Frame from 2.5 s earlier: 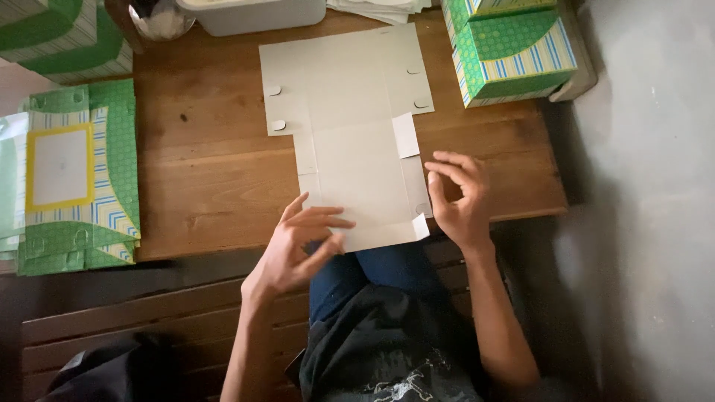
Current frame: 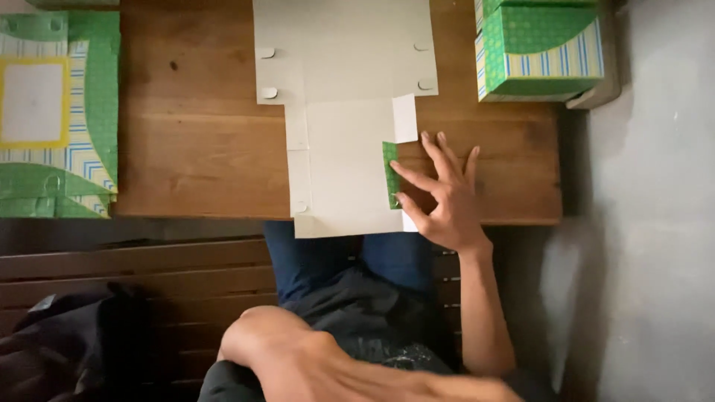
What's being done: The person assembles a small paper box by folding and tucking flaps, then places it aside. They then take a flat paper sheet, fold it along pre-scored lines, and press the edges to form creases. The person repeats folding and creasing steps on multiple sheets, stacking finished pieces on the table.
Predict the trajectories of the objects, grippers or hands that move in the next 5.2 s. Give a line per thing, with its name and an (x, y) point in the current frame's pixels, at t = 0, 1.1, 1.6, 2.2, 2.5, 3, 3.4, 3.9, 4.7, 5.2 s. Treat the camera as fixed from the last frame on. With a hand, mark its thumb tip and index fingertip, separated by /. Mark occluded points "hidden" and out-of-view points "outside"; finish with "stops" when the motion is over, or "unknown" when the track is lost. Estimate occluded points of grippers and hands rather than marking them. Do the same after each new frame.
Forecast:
left hand: outside/(695, 343) (387, 203)/(387, 160) (388, 201)/(383, 156) stops
right hand: (398, 197)/(392, 168) (393, 215)/(393, 178) (395, 224)/(394, 191) (388, 173)/(393, 140) (391, 195)/(386, 165) (396, 198)/(412, 193) (395, 158)/(418, 146) (394, 174)/(412, 153) (391, 177)/(419, 140) (389, 152)/(416, 110)

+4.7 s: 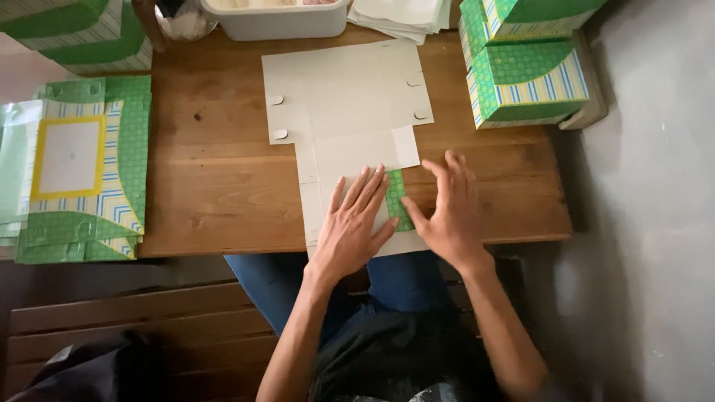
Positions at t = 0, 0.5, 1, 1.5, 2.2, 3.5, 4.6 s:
flat die-cut paper box blank, white inside and green outside: (352, 140) (352, 140) (353, 140) (352, 140) (351, 139) (347, 145) (344, 154)
left hand: (398, 220)/(389, 177) (399, 220)/(389, 176) (400, 221)/(388, 176) (398, 222)/(389, 177) (398, 220)/(389, 176) (326, 238)/(293, 202) (321, 258)/(318, 244)
right hand: (401, 199)/(424, 162) (397, 176)/(418, 136) (410, 225)/(429, 183) (404, 204)/(428, 162) (403, 190)/(421, 151) (385, 190)/(365, 156) (380, 191)/(359, 166)

